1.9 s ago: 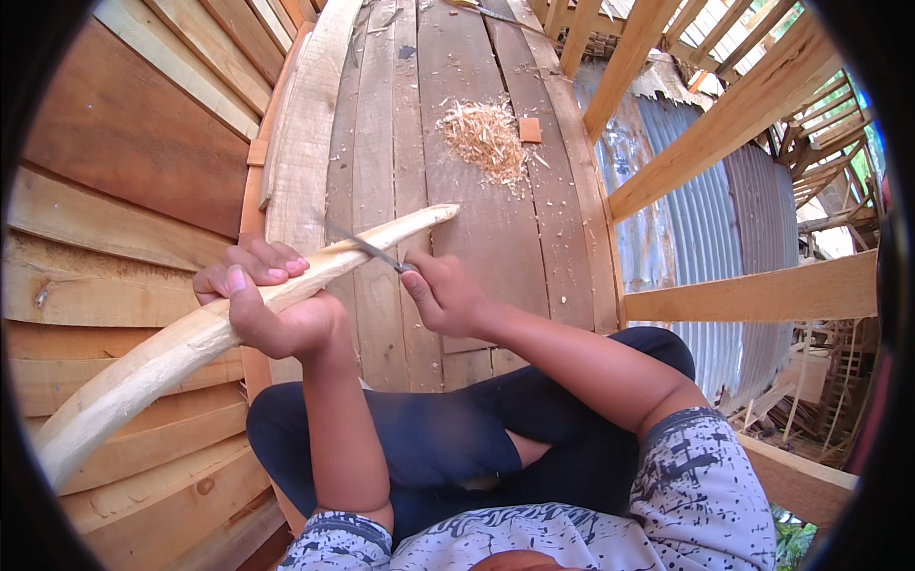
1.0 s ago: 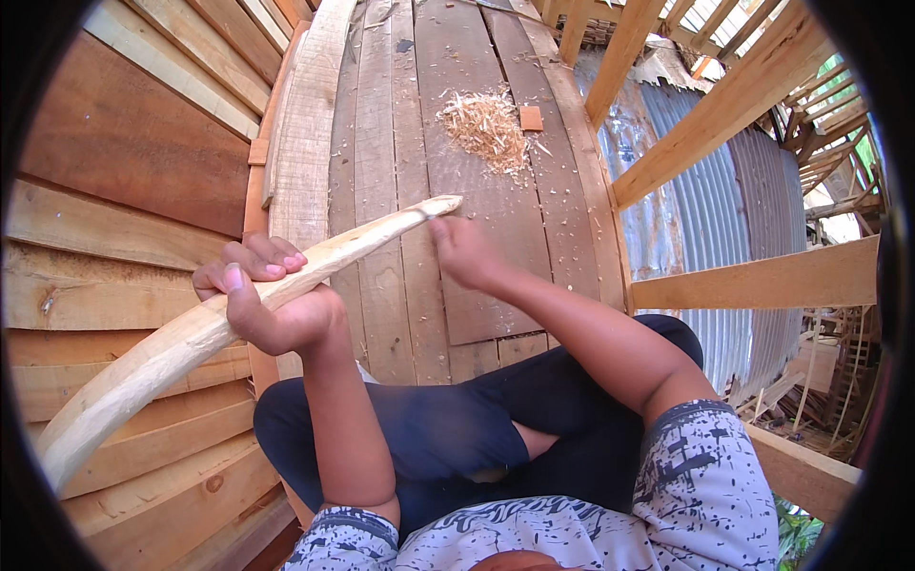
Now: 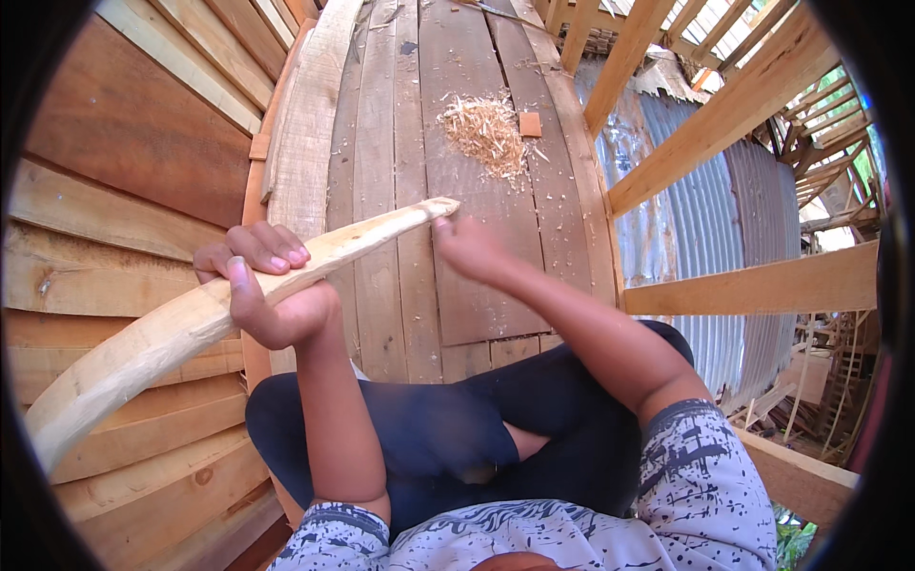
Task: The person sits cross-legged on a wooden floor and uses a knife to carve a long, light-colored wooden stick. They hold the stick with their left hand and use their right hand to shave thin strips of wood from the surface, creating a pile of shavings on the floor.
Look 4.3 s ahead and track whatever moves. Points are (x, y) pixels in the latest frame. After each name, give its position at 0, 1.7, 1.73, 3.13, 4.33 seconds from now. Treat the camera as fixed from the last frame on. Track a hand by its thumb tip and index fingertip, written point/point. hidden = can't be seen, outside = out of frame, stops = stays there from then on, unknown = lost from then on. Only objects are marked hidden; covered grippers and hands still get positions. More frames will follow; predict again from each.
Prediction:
thin metal carving knife: (430, 211) (429, 200) (426, 201) (410, 205) (414, 204)
left hand: (228, 264)/(232, 265) (236, 260)/(233, 263) (235, 260)/(235, 263) (229, 261)/(236, 265) (217, 218)/(246, 251)
right hand: (417, 223)/(437, 258) (432, 218)/(445, 253) (438, 218)/(449, 253) (436, 228)/(450, 240) (425, 211)/(435, 240)

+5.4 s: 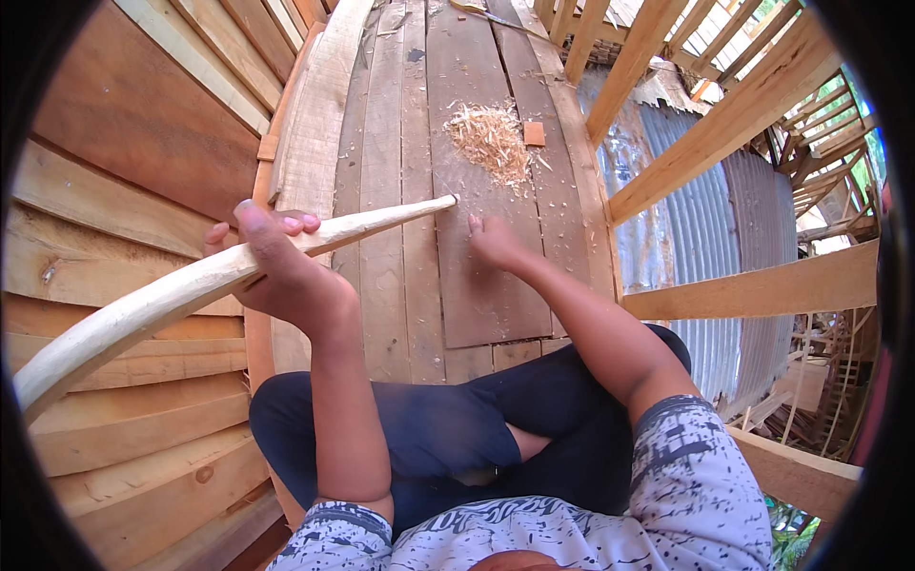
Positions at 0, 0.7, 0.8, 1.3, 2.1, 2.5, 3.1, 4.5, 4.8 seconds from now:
long light-colored wooden stick: (222, 274) (189, 324) (201, 319) (199, 302) (202, 292) (197, 292) (192, 289) (200, 274) (200, 277)
thin metal carving knife: (459, 203) (433, 172) (437, 177) (359, 188) (395, 177) (396, 181) (416, 184) (422, 177) (423, 187)
left hand: (248, 201)/(243, 213) (223, 250)/(250, 269) (252, 250)/(279, 263) (270, 236)/(297, 251) (276, 217)/(303, 247) (269, 221)/(301, 257) (291, 218)/(315, 258) (327, 220)/(341, 250) (317, 226)/(330, 255)
right hand: (465, 212)/(476, 240) (442, 191)/(452, 217) (449, 192)/(460, 216) (388, 223)/(410, 235) (417, 204)/(440, 237) (427, 207)/(445, 238) (438, 205)/(460, 236) (450, 202)/(465, 235) (452, 204)/(463, 246)

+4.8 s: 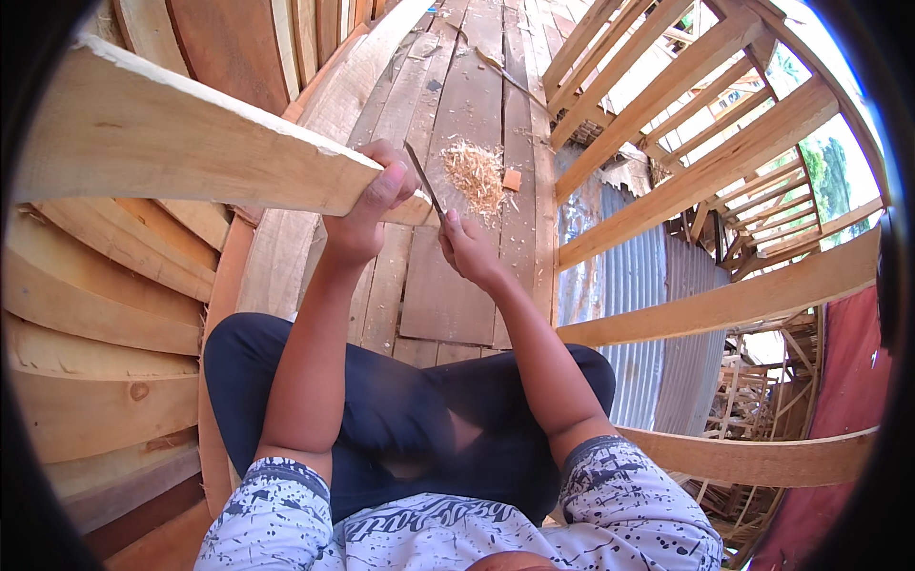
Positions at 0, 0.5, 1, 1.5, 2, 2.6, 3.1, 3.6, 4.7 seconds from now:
long light-colored wooden stick: (272, 163) (292, 155) (290, 168) (284, 158) (270, 156) (280, 161) (293, 165) (270, 176) (284, 168)
thin metal carving knife: (429, 190) (456, 209) (418, 181) (433, 187) (424, 189) (450, 202) (462, 205) (435, 212) (443, 200)
left hand: (397, 163)/(387, 191) (405, 155)/(391, 184) (387, 162)/(374, 187) (385, 154)/(375, 177) (377, 152)/(362, 178) (392, 161)/(384, 184) (411, 168)/(402, 190) (379, 170)/(370, 191) (366, 149)/(358, 173)
right hand: (449, 210)/(443, 249) (465, 219)/(470, 249) (434, 206)/(430, 234) (446, 207)/(447, 236) (441, 208)/(450, 241) (452, 217)/(453, 241) (472, 219)/(475, 242) (439, 219)/(440, 240) (451, 220)/(449, 251)

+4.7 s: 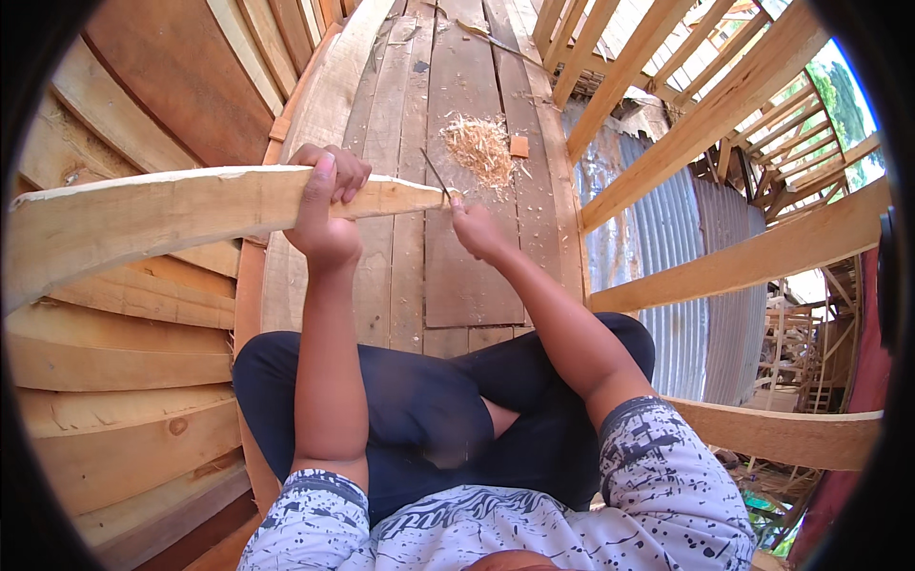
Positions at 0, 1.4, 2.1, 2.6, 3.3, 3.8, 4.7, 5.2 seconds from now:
long light-colored wooden stick: (250, 200) (270, 211) (274, 208) (270, 209) (274, 206) (257, 211) (216, 252) (207, 254)
thin metal carving knife: (440, 183) (418, 194) (397, 200) (443, 194) (441, 187) (484, 182) (494, 224) (507, 201)
left hand: (326, 158)/(326, 183) (309, 167)/(313, 192) (311, 171)/(309, 194) (309, 166)/(310, 194) (313, 167)/(312, 192) (307, 178)/(302, 201) (221, 278)/(228, 289) (227, 281)/(224, 290)
right hand: (453, 202)/(458, 233) (428, 199)/(443, 231) (415, 201)/(435, 236) (445, 198)/(456, 228) (457, 202)/(469, 228) (502, 197)/(511, 206) (518, 224)/(517, 211) (533, 216)/(531, 201)

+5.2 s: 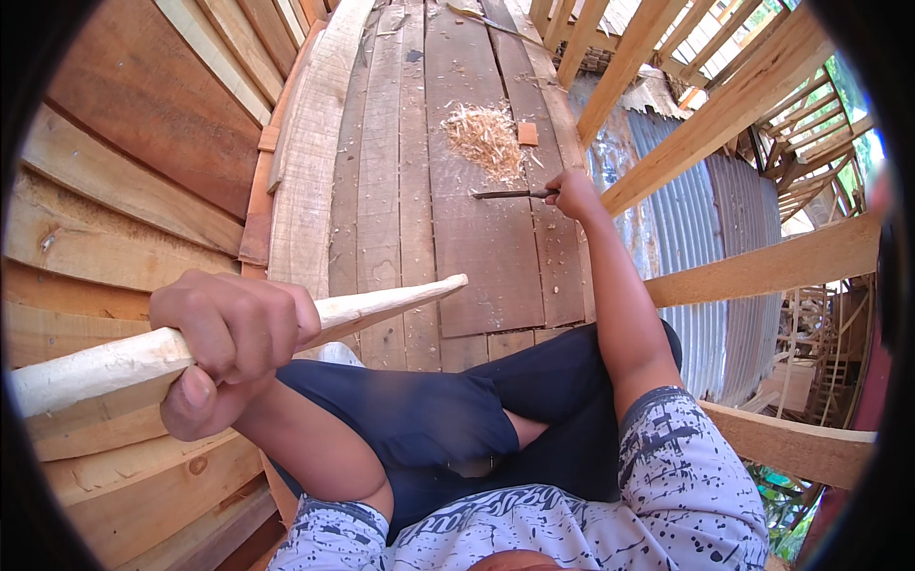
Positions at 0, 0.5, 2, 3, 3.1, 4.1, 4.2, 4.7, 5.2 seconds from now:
long light-colored wooden stick: (179, 350) (179, 360) (182, 349) (185, 342) (187, 341) (191, 335) (192, 335) (195, 333) (199, 294)
thin metal carving knife: (520, 193) (508, 221) (507, 222) (478, 201) (488, 176) (434, 196) (455, 181) (467, 164) (484, 162)
left hand: (204, 391)/(209, 375) (206, 401)/(208, 381) (208, 386)/(211, 371) (217, 383)/(217, 368) (221, 383)/(220, 367) (226, 368)/(224, 361) (230, 367)/(227, 360) (230, 365)/(227, 360) (245, 281)/(254, 295)
right hand: (548, 208)/(545, 192) (540, 210)/(536, 196) (536, 215)/(533, 201) (500, 209)/(501, 195) (508, 195)/(513, 182) (470, 206)/(458, 200) (477, 203)/(467, 192) (476, 194)/(472, 179) (493, 169)/(494, 181)

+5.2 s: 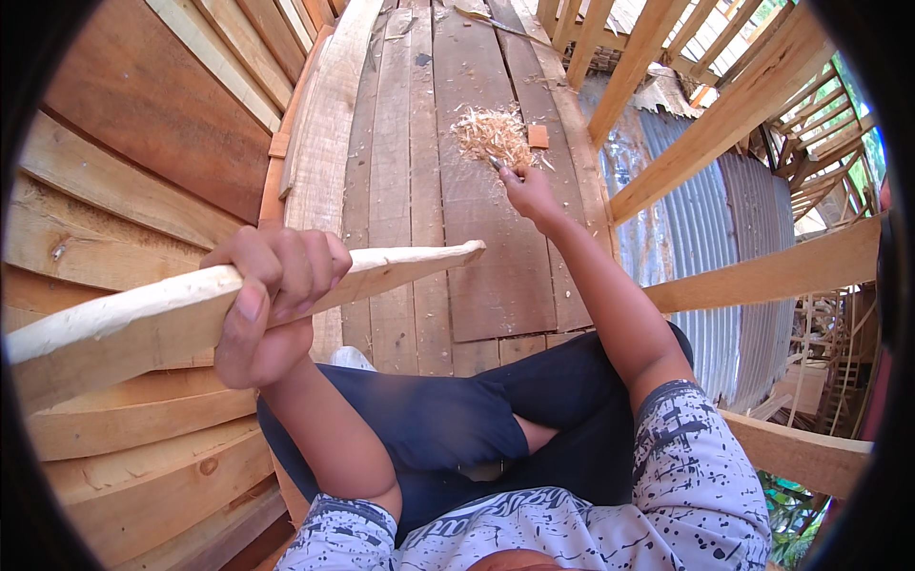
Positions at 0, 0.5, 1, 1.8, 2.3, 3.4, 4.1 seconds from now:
long light-colored wooden stick: (207, 304) (227, 264) (223, 244) (234, 254) (239, 250) (244, 251) (249, 254)
thin metal carving knife: (496, 166) (429, 193) (466, 204) (421, 201) (451, 201) (457, 206) (437, 216)
left hand: (250, 292)/(261, 304) (280, 219)/(288, 243) (290, 203)/(302, 227) (275, 206)/(288, 233) (283, 202)/(294, 231) (289, 200)/(298, 225) (280, 210)/(292, 225)
right hand: (504, 173)/(506, 184) (444, 204)/(456, 221) (486, 222)/(489, 227) (447, 217)/(464, 244) (468, 220)/(483, 239) (477, 223)/(491, 231) (460, 232)/(470, 239)

